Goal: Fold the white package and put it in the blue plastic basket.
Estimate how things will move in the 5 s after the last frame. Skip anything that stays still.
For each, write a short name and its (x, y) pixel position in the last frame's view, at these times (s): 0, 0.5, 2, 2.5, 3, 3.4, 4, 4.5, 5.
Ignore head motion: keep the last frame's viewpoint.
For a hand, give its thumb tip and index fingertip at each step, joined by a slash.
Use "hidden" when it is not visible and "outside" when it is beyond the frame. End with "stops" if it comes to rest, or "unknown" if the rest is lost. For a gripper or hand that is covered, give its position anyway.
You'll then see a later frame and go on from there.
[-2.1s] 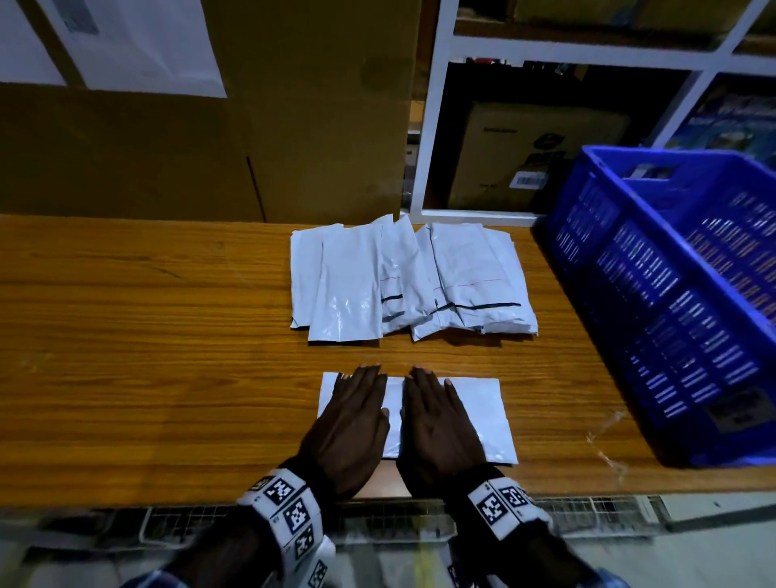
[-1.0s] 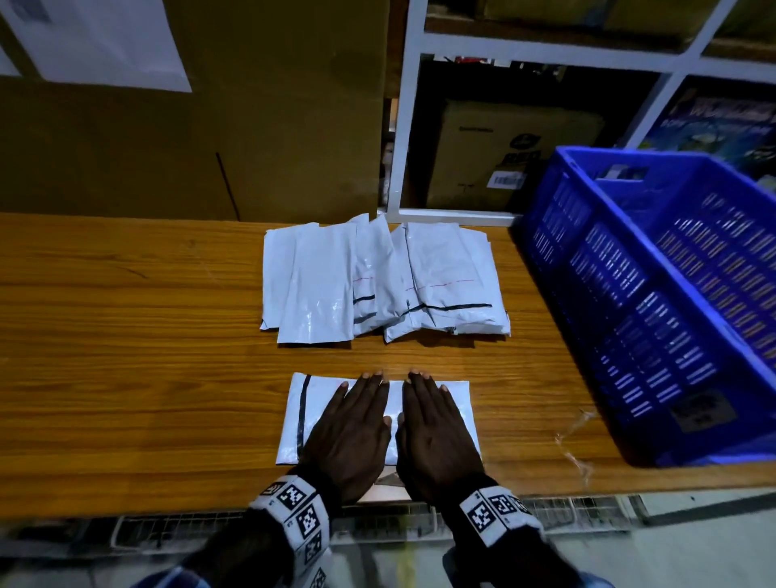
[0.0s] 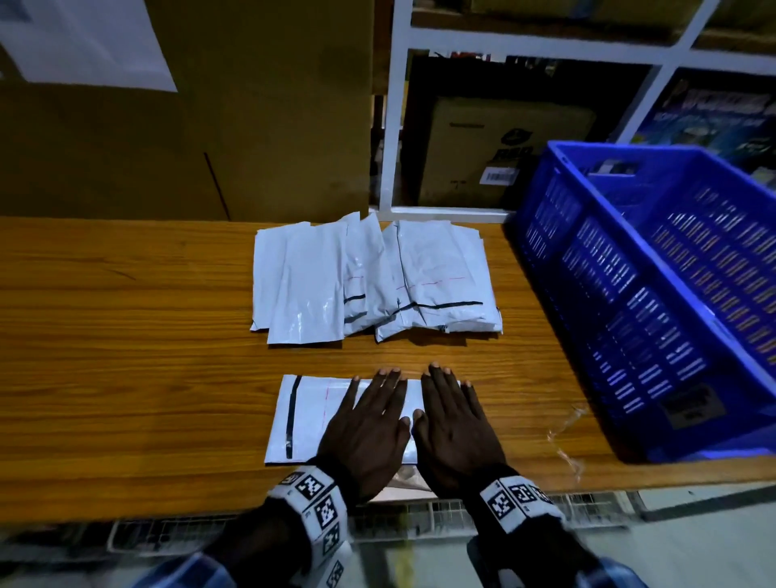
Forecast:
left hand: (405, 415)/(397, 387) (363, 419)/(361, 386) (353, 416)/(349, 388) (351, 417)/(353, 387) (362, 411)/(361, 391) (364, 417)/(365, 389) (362, 432)/(362, 401) (290, 427)/(280, 385) (333, 420)/(319, 384)
right hand: (420, 410)/(427, 380) (376, 422)/(381, 386) (395, 413)/(401, 383) (395, 417)/(396, 387) (387, 415)/(391, 388) (386, 415)/(390, 391) (382, 431)/(389, 398) (459, 434)/(466, 409) (418, 426)/(421, 377)

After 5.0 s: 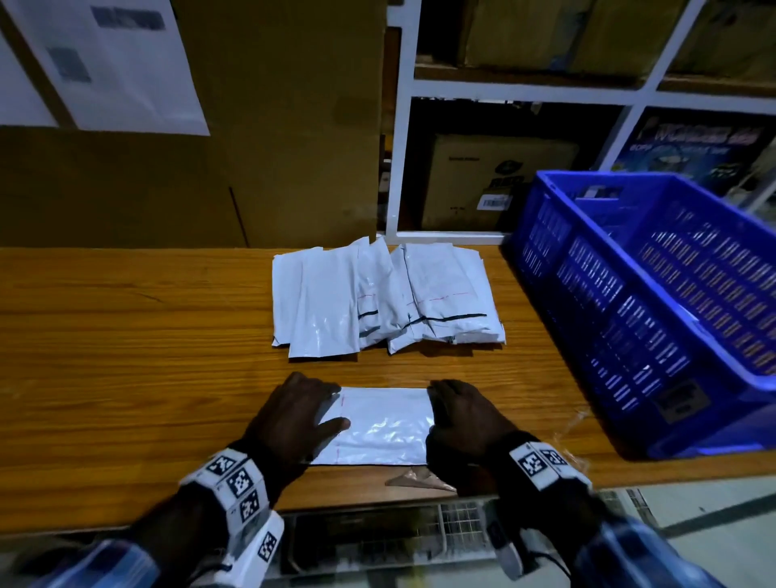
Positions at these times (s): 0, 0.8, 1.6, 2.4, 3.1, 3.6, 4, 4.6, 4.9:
white plastic package: (382, 426) (407, 366) outside outside (676, 289) (672, 288) (661, 276) stops
left hand: (355, 423)/(339, 392) (348, 351)/(355, 331) (739, 122)/outside (720, 168)/(733, 141) (615, 251)/(619, 252) (617, 256)/(623, 251) (661, 215)/(666, 218) (631, 194)/(626, 184) (446, 344)/(436, 327)
right hand: (432, 429)/(432, 385) (469, 384)/(450, 352) outside outside (702, 313)/(712, 309) (686, 309)/(692, 302) (728, 244)/(755, 246) (731, 158)/(763, 173) (596, 221)/(632, 232)

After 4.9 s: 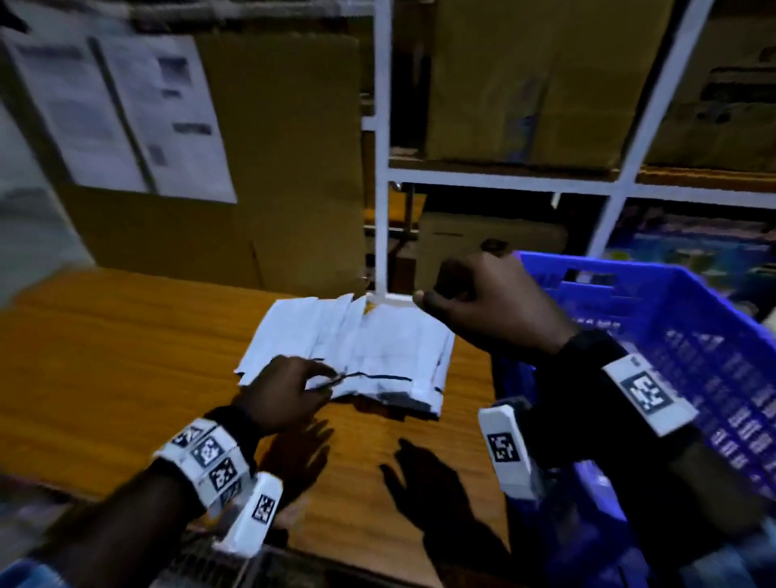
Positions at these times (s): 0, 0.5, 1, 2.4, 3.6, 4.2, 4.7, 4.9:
white plastic package: (303, 333) (303, 333) (301, 348) (306, 461) (313, 473) (309, 474) stops
left hand: (329, 392)/(332, 376) (244, 435)/(233, 420) (245, 433)/(237, 416) (235, 449)/(255, 417) (265, 441)/(285, 423) (280, 452)/(299, 426) (290, 460)/(306, 433) (299, 467)/(316, 438)
right hand: (413, 293)/(454, 309) (293, 340)/(316, 346) (265, 332)/(306, 315) (279, 473)/(279, 441) (291, 439)/(310, 432) (300, 441)/(324, 428) (305, 447)/(330, 429) (322, 451)/(348, 439)

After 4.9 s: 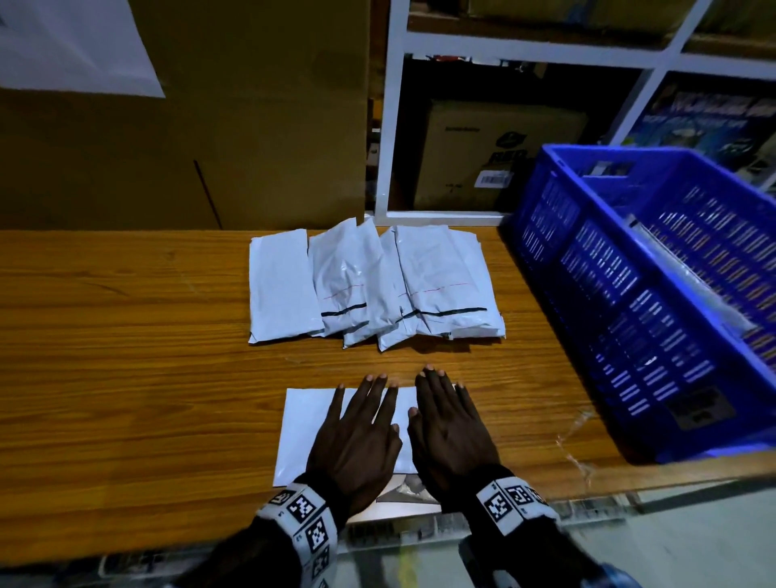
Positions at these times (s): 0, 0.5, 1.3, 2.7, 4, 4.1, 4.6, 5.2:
white plastic package: (373, 432) (374, 431) (375, 431) (375, 435) (368, 444) (364, 431) (358, 425) (364, 437)
left hand: (393, 431)/(389, 394) (379, 417)/(372, 389) (352, 424)/(355, 386) (365, 435)/(368, 402) (319, 424)/(311, 403) (304, 405)/(295, 400) (275, 471)/(293, 464) (320, 435)/(319, 402)
right hand: (415, 408)/(421, 385) (401, 415)/(405, 375) (394, 420)/(395, 385) (376, 437)/(376, 403) (428, 426)/(429, 405) (431, 409)/(427, 390) (432, 459)/(432, 449) (335, 435)/(340, 403)

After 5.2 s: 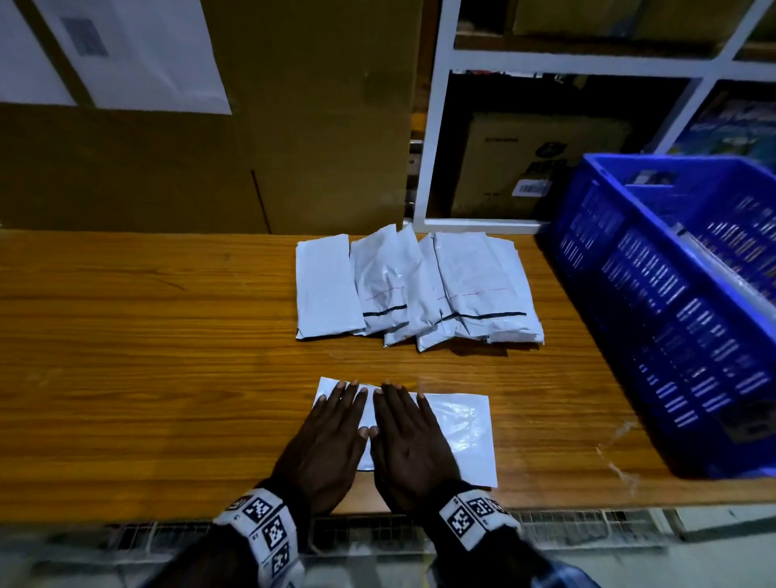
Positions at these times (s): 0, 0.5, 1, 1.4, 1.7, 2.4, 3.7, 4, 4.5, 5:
left hand: (363, 426)/(361, 397) (373, 420)/(369, 396) (384, 428)/(380, 400) (408, 420)/(403, 398) (413, 420)/(406, 394) (409, 422)/(404, 388) (393, 429)/(391, 400) (366, 433)/(356, 387) (385, 433)/(386, 398) (352, 486)/(350, 413)
right hand: (377, 428)/(380, 399) (391, 419)/(392, 394) (399, 427)/(402, 396) (426, 420)/(432, 393) (431, 417)/(436, 387) (436, 415)/(442, 383) (407, 426)/(412, 401) (440, 431)/(452, 387) (414, 438)/(419, 401) (426, 489)/(434, 424)

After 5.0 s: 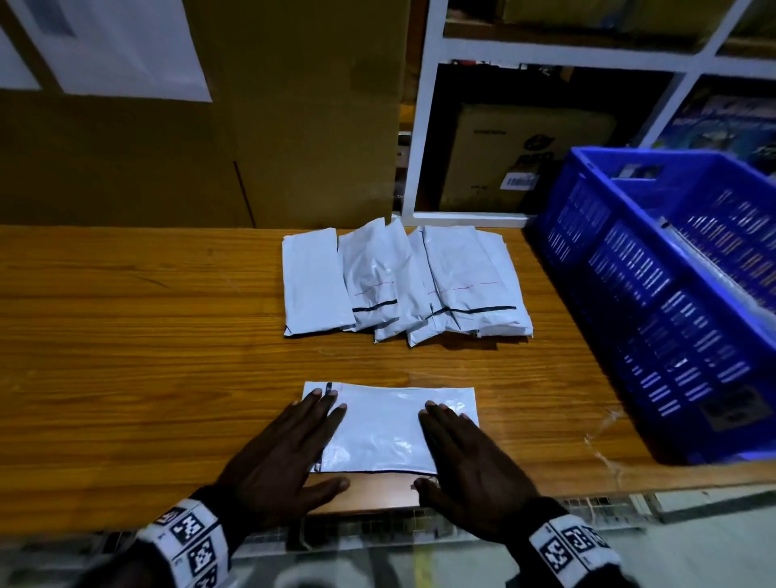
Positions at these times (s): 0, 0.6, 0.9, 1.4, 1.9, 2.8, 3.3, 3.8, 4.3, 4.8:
white plastic package: (388, 429) (418, 376) (569, 312) outside outside outside outside (775, 271) stops
left hand: (344, 484)/(341, 410) (344, 365)/(364, 357) (467, 257)/(480, 253) outside outside (712, 202)/(721, 211) unknown
right hand: (419, 485)/(425, 419) (501, 419)/(473, 386) (672, 358)/(644, 326) outside outside outside (749, 300)/(771, 295) outside outside (627, 166)/(643, 213)

